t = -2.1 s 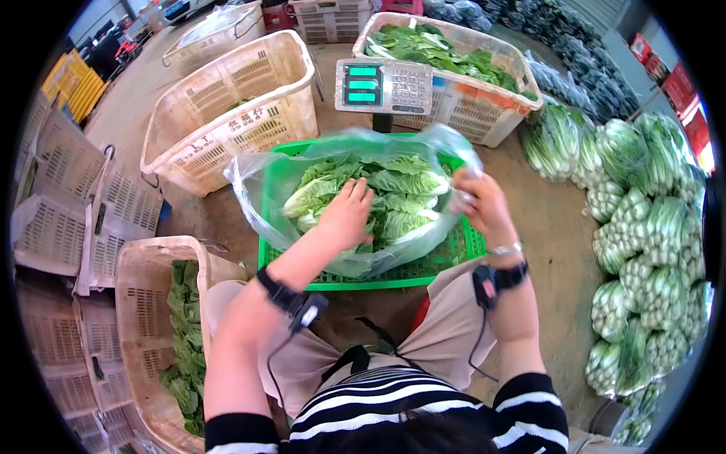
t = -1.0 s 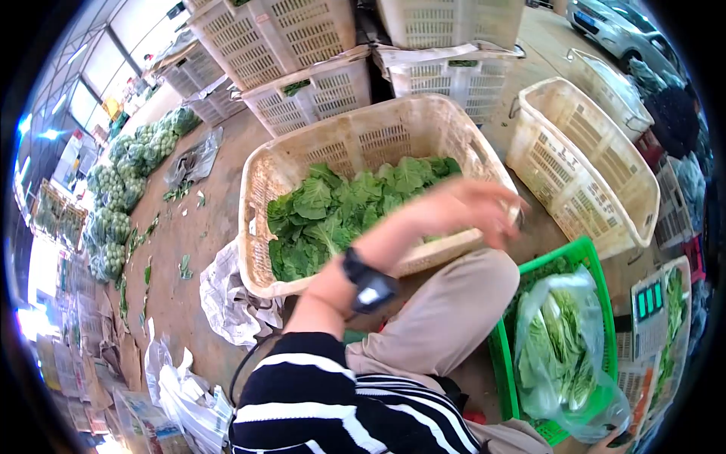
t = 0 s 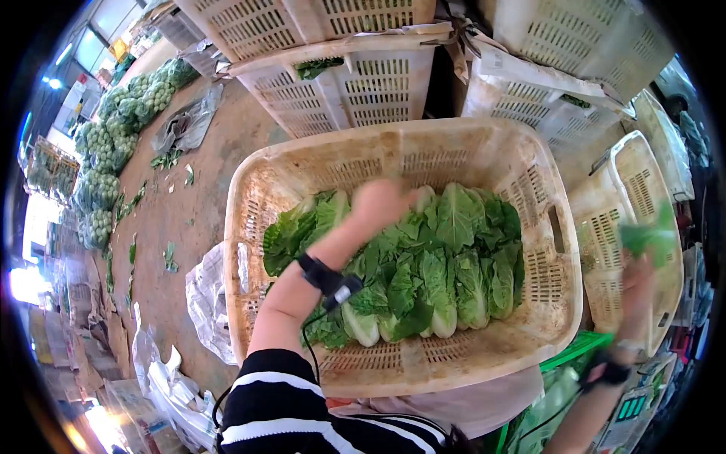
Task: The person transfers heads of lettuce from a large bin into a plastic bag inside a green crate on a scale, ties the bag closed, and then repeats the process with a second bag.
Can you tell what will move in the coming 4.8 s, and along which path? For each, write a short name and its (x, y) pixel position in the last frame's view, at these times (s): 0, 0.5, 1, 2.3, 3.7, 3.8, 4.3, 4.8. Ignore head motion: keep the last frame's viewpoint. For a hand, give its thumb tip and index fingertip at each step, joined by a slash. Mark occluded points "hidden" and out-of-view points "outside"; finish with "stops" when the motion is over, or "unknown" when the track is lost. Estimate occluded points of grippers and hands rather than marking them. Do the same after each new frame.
bunch of lettuce heads: (323, 221) (354, 237) (453, 315) (470, 322) (542, 439) outside outside outside
left hand: (418, 195)/(398, 194) (358, 239)/(353, 209) (315, 205)/(293, 201) (332, 219)/(310, 198) (629, 378)/(612, 316) (602, 444)/(616, 366) unknown
right hand: (643, 252)/(640, 236) (487, 310)/(499, 276) (484, 292)/(472, 275) (526, 312)/(498, 283) outside/(640, 383) outside/(626, 413) outside outside

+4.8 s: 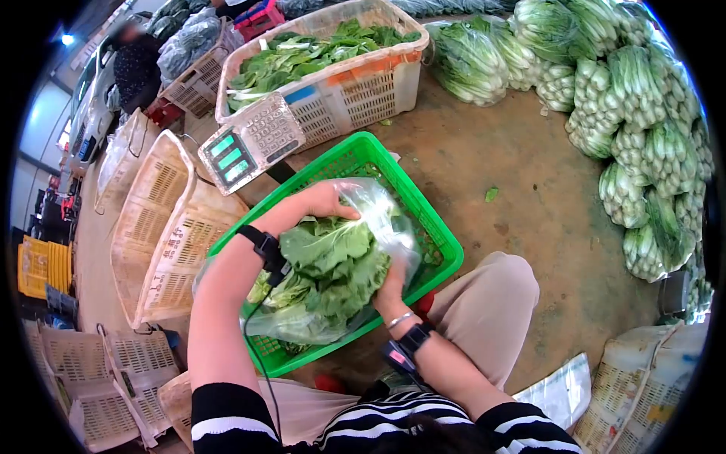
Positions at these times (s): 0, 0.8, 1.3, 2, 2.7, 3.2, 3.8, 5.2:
clear plastic bag: (335, 267) (305, 259) (326, 257) (353, 194) (397, 164) stops
bunch of lettuce heads: (337, 259) (329, 268) (334, 252) (230, 420) hidden hidden hidden hidden
bunch of lettuce heads: hidden hidden hidden (237, 384) (237, 384) (233, 385) (206, 404) (218, 421)
left hand: (353, 206)/(358, 190) (366, 277)/(348, 216) (357, 275)/(360, 251) (232, 424)/(204, 402) (250, 381)/(238, 372) (247, 371)/(245, 366) (224, 410)/(206, 404) (237, 447)/(222, 442)
right hand: (393, 248)/(385, 238) (355, 257)/(370, 255) (353, 185)/(342, 203) (315, 171)/(322, 155) (232, 431)/(223, 428) (226, 419)/(221, 417) (207, 414)/(190, 392) (213, 428)/(222, 411)

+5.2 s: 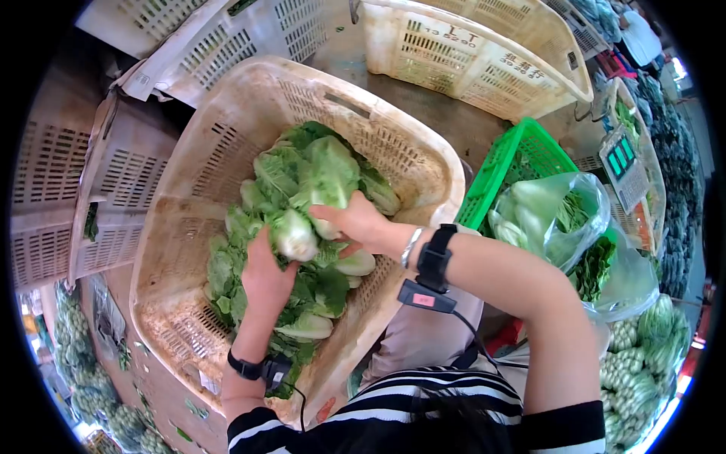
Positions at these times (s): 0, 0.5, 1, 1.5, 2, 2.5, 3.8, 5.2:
bunch of lettuce heads: (312, 199) (322, 208) (328, 217) (320, 219) (316, 239) (318, 233) (656, 251) (598, 245)
left hand: (292, 260)/(276, 228) (297, 241)/(329, 242) (363, 274)/(366, 261) (330, 308)/(335, 293) (339, 318)/(344, 320) (333, 270)/(345, 265) (631, 291)/(626, 248) (605, 111)/(593, 110)
right hand: (314, 207)/(341, 200) (323, 212)/(338, 208) (337, 219)/(364, 193) (332, 223)/(361, 206) (334, 252)/(360, 220) (337, 248)/(362, 210) (573, 285)/(577, 271) (538, 276)/(563, 235)

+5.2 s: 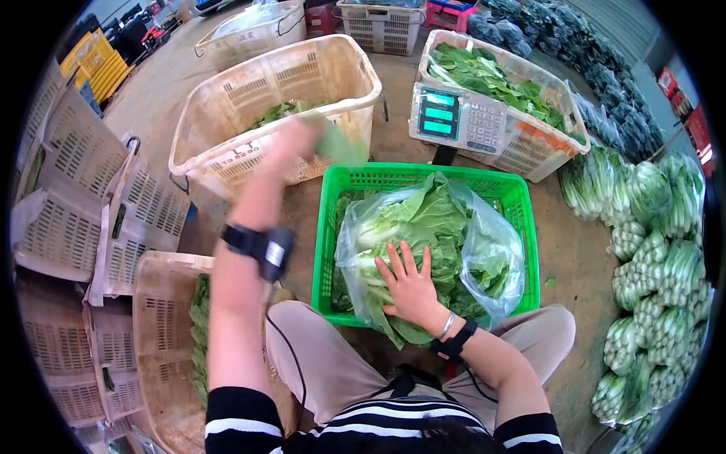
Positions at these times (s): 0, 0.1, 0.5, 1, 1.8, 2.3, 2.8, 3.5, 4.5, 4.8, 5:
clear plastic bag: (431, 252) (431, 252) (429, 252) (423, 273) (428, 253) (430, 248) (442, 249) (430, 242) stops
bunch of lettuce heads: (411, 244) (412, 242) (407, 249) (420, 245) (399, 250) stops
pair of lettuce heads: hidden hidden hidden hidden hidden hidden (219, 307) (219, 307) (205, 316) (186, 333) (174, 335)
loose lettuce leaf: (338, 145) (272, 55) (270, 117) hidden hidden hidden hidden hidden hidden hidden hidden
left hand: (322, 122)/(321, 130) (264, 69)/(259, 86) (363, 256)/(349, 263) (366, 179)/(404, 201) (285, 185)/(359, 194) (337, 186)/(371, 182) (351, 218)/(356, 210) (176, 314)/(179, 314) (185, 331)/(178, 318) (176, 352)/(153, 331) (163, 359)/(142, 338)
right hand: (385, 306)/(379, 258) (381, 305)/(377, 255) (382, 291)/(378, 239) (410, 271)/(380, 234) (396, 271)/(376, 223) (504, 275)/(514, 242) (385, 315)/(370, 282) (188, 351)/(184, 342) (186, 314)/(178, 291) (171, 337)/(149, 309) (162, 350)/(144, 316)

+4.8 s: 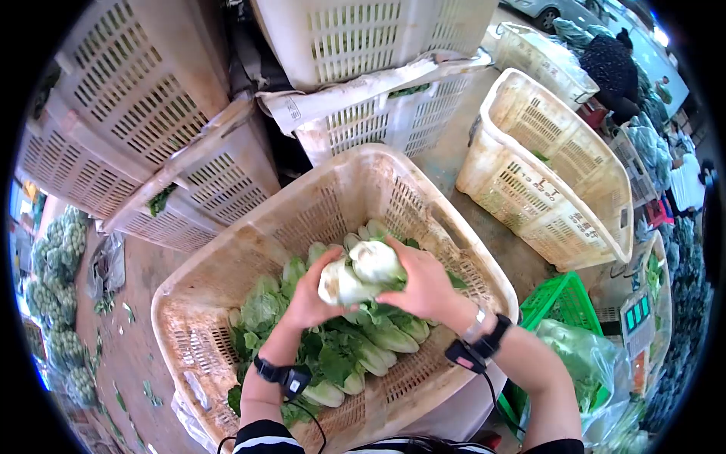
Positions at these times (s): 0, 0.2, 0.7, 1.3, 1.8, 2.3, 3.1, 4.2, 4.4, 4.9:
pair of lettuce heads: (361, 278) (378, 290) outside outside outside outside outside outside outside (570, 439)
outer lettuce leaf: hidden hidden hidden hidden hidden outside (621, 248) hidden hidden hidden
left hand: (355, 305)/(340, 248) (365, 325)/(359, 271) outside/(413, 428) (431, 450)/(449, 422) outside/(444, 432) outside/(446, 436) outside/(456, 443) outside/(441, 426) outside/(445, 425) (615, 443)/(620, 415)
right hand: (383, 295)/(389, 235) (397, 325)/(422, 265) outside/(456, 421) outside/(509, 446) outside/(477, 432) (467, 451)/(455, 438) (626, 242)/(641, 204) (530, 429)/(545, 412) outside (587, 430)/(588, 416)

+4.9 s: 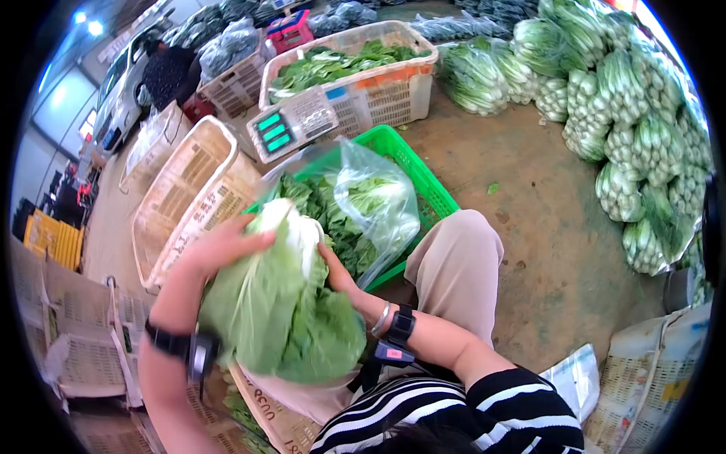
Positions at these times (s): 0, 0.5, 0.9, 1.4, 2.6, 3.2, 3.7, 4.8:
clear plastic bag: (357, 204) (357, 204) (357, 204) (335, 227) (335, 216) (311, 215) (312, 234) (183, 350)
pair of lettuce heads: (284, 295) (363, 209) (365, 204) (362, 211) (362, 209) (350, 201) (336, 222) hidden
left hand: (272, 237)/(262, 221) (378, 168)/(376, 162) (380, 231)/(367, 183) (367, 249)/(355, 196) (367, 231)/(359, 182) (367, 239)/(363, 191) (254, 283)/(251, 273) (217, 417)/(226, 421)
right hand: (317, 242)/(293, 248) (396, 207)/(415, 198) (387, 209)/(410, 201) (415, 162)/(414, 172) (386, 150)/(381, 157) (359, 116)/(342, 116) (364, 175)/(368, 149) (190, 393)/(191, 388)

